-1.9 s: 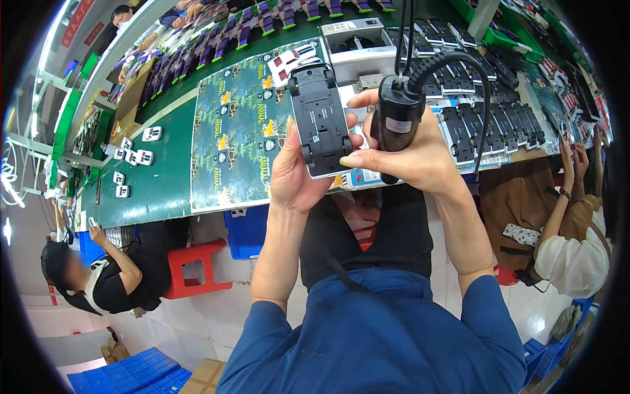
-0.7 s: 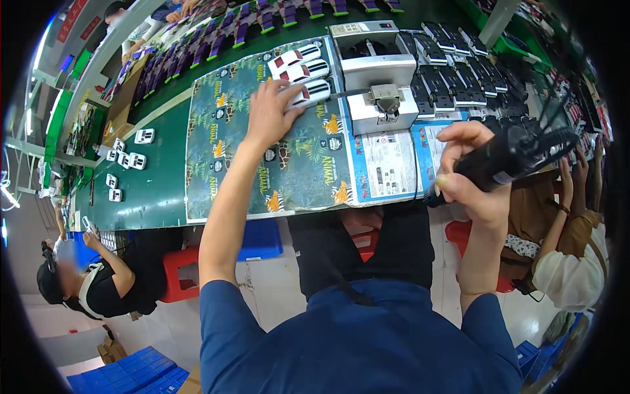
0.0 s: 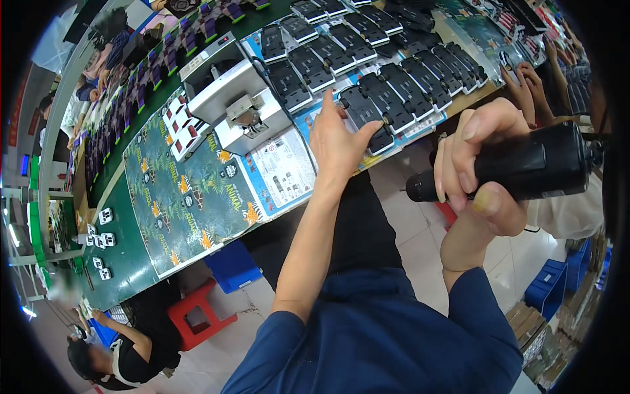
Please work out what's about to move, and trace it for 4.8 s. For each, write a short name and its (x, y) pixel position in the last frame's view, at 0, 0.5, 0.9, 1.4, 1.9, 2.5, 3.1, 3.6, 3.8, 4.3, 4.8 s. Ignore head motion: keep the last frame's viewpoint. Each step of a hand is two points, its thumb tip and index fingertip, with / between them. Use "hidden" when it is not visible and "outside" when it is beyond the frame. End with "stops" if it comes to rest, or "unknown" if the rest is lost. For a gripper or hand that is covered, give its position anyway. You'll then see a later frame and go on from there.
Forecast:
black electric screwdriver: (507, 167) (437, 121) (193, 97) (223, 92) (203, 148) (218, 148) (216, 160) (213, 92) (212, 96) (212, 185) (203, 193)
white toy car with black underside: (365, 117) (265, 195) (213, 218) (208, 217) (205, 219) (204, 217) (203, 225) (213, 216) (218, 214) stops
left hand: (375, 127)/(331, 96) (288, 161)/(297, 150) (246, 185)/(257, 179) (258, 186)/(258, 174) (263, 185)/(260, 172) (269, 187)/(267, 175) (268, 188)/(266, 174) (260, 200)/(243, 167) (254, 200)/(240, 166) (252, 193)/(236, 165) (251, 192)/(238, 166)
right hand: (469, 216)/(467, 125) (474, 107)/(417, 35) (173, 117)/(186, 99) (194, 114)/(202, 104) (179, 162)/(193, 159) (192, 185)/(199, 170) (188, 192)/(198, 177) (173, 90)/(186, 86) (169, 99)/(185, 101) (181, 186)/(200, 175) (191, 207)/(195, 196)

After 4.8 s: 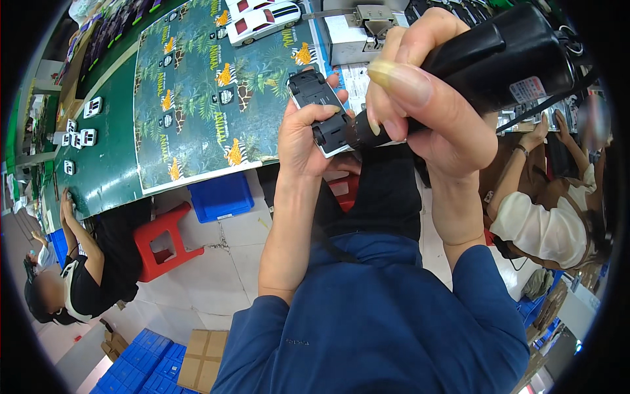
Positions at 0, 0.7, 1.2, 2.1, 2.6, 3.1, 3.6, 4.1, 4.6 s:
black electric screwdriver: (472, 77) (459, 70) (472, 135) (568, 196) (582, 200) (549, 63) outside outside outside
white toy car with black underside: (322, 112) (323, 112) (287, 77) (69, 185) stops
white toy car with black underside: hidden hidden hidden (448, 84) (448, 86) (356, 112) (338, 116) (334, 105) (338, 116)
left hand: (329, 110)/(314, 75) (328, 104)/(326, 73) (321, 117)/(286, 58) (424, 100)/(415, 77) (448, 100)/(419, 53) (349, 95)/(344, 84) (342, 102)/(335, 91) (342, 79)/(340, 75) (346, 91)/(343, 85)
right hand: (410, 80)/(401, 68) (374, 99)/(388, 86) (521, 144)/(513, 112) (558, 222)/(577, 194) (567, 228)/(578, 200) outside/(534, 12) outside outside outside

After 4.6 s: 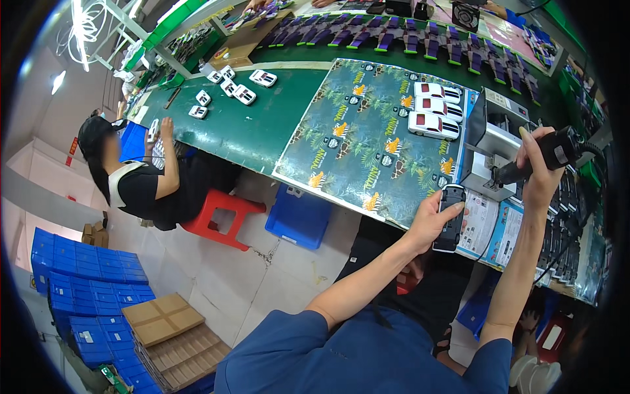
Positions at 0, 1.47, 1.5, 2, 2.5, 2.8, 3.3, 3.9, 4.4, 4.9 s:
black electric screwdriver: (539, 158) (527, 189) (527, 190) (518, 207) (550, 216) (548, 217) (539, 221) (543, 246) (555, 184) (538, 145)
white toy car with black underside: (449, 219) (448, 220) (447, 219) (447, 226) (320, 113) (217, 32) (307, 137) (265, 54) (410, 218) (402, 208)
left hand: (461, 206)/(460, 201) (459, 215)/(460, 203) (458, 214)/(460, 201) (463, 220)/(465, 209) (324, 93)/(332, 96) (215, 19)/(218, 20) (310, 118)/(323, 116) (263, 34)/(276, 35) (412, 200)/(423, 191) (403, 189)/(412, 195)
right hand: (524, 135)/(530, 135) (485, 177)/(497, 181) (484, 177)/(497, 181) (495, 196)/(505, 197) (555, 201)/(557, 203) (555, 200)/(557, 204) (548, 205)/(549, 207) (552, 237)/(553, 236) (537, 155)/(539, 159) (507, 124)/(511, 137)

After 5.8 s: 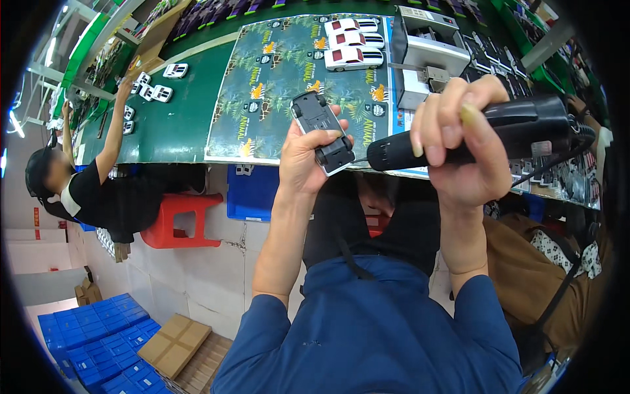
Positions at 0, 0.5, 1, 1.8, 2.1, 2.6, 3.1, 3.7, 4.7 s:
black electric screwdriver: (472, 136) (470, 133) (470, 147) (492, 143) (474, 147) (457, 139) (519, 187) (534, 224) (508, 111)
white toy car with black underside: (323, 133) (339, 131) (360, 132) (138, 26) (236, 104) (152, 128) (134, 129) stops
white toy car with black underside: hidden hidden hidden hidden hidden hidden (487, 119) (492, 145) (354, 127)
left hand: (333, 135)/(320, 104) (349, 132)/(338, 102) (374, 138)/(365, 109) (144, 32)/(132, 29) (246, 115)/(241, 91) (162, 142)/(159, 122) (397, 144)/(399, 129) (492, 152)/(477, 114) (376, 112)/(383, 112)
right hand: (473, 117)/(466, 105) (420, 132)/(435, 124) (448, 160)/(458, 140) (510, 136)/(503, 122) (487, 141)/(483, 128) (481, 125)/(478, 114) (500, 225)/(511, 193) (539, 239)/(538, 216) (519, 91)/(519, 96)

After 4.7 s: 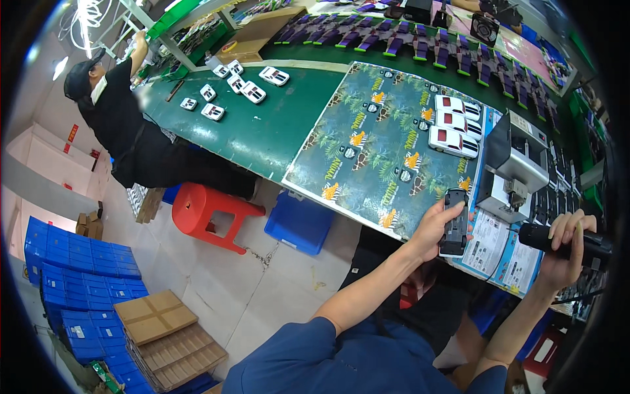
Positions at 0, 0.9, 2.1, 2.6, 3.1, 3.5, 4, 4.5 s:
black electric screwdriver: (563, 243) (567, 228) (566, 185) (562, 197) (544, 209) (538, 215) (542, 227) (572, 212)
white toy car with black underside: (454, 223) (453, 212) (506, 220) (500, 229) (495, 226) (497, 219) (507, 226) (509, 224)
left hand: (460, 203)/(464, 202) (455, 198)/(459, 196) (461, 210)/(463, 205) (462, 211)/(464, 205) (466, 215)/(469, 207) (467, 219)/(469, 211) (468, 220)/(471, 214) (455, 220)/(455, 188)
right hand: (577, 230)/(575, 233) (575, 214)/(575, 215) (540, 161)/(543, 167) (546, 175)/(546, 182) (525, 182)/(528, 187) (505, 191)/(516, 197) (513, 198)/(523, 206) (565, 185)/(564, 182)

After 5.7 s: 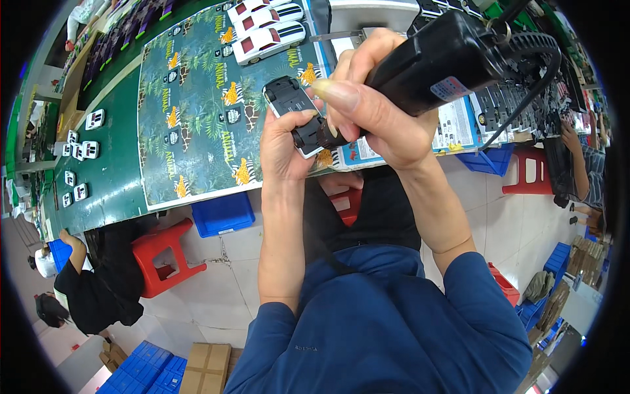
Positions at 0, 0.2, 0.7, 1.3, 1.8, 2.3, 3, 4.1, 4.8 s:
black electric screwdriver: (413, 79) (411, 76) (416, 88) (451, 130) (530, 176) (581, 212) (523, 52) (474, 57) (467, 75)
white toy car with black underside: (297, 116) (298, 118) (272, 124) (112, 160) (102, 161) (87, 162) stops
white toy car with black underside: hidden hidden hidden hidden hidden (494, 109) (398, 135) (365, 137) (365, 135)
left hand: (307, 116)/(295, 88) (309, 116)/(297, 87) (292, 95)/(296, 88) (129, 177)/(126, 144) (300, 107)/(303, 91) (480, 109)/(465, 70) (347, 116)/(348, 110) (366, 121)/(366, 108) (369, 124)/(366, 111)
right hand: (327, 93)/(350, 84) (321, 100)/(350, 91) (343, 105)/(354, 98) (475, 131)/(468, 110) (521, 200)/(533, 168) (565, 243)/(578, 211) (471, 14)/(476, 12) (406, 38)/(417, 49) (369, 71)/(404, 66)

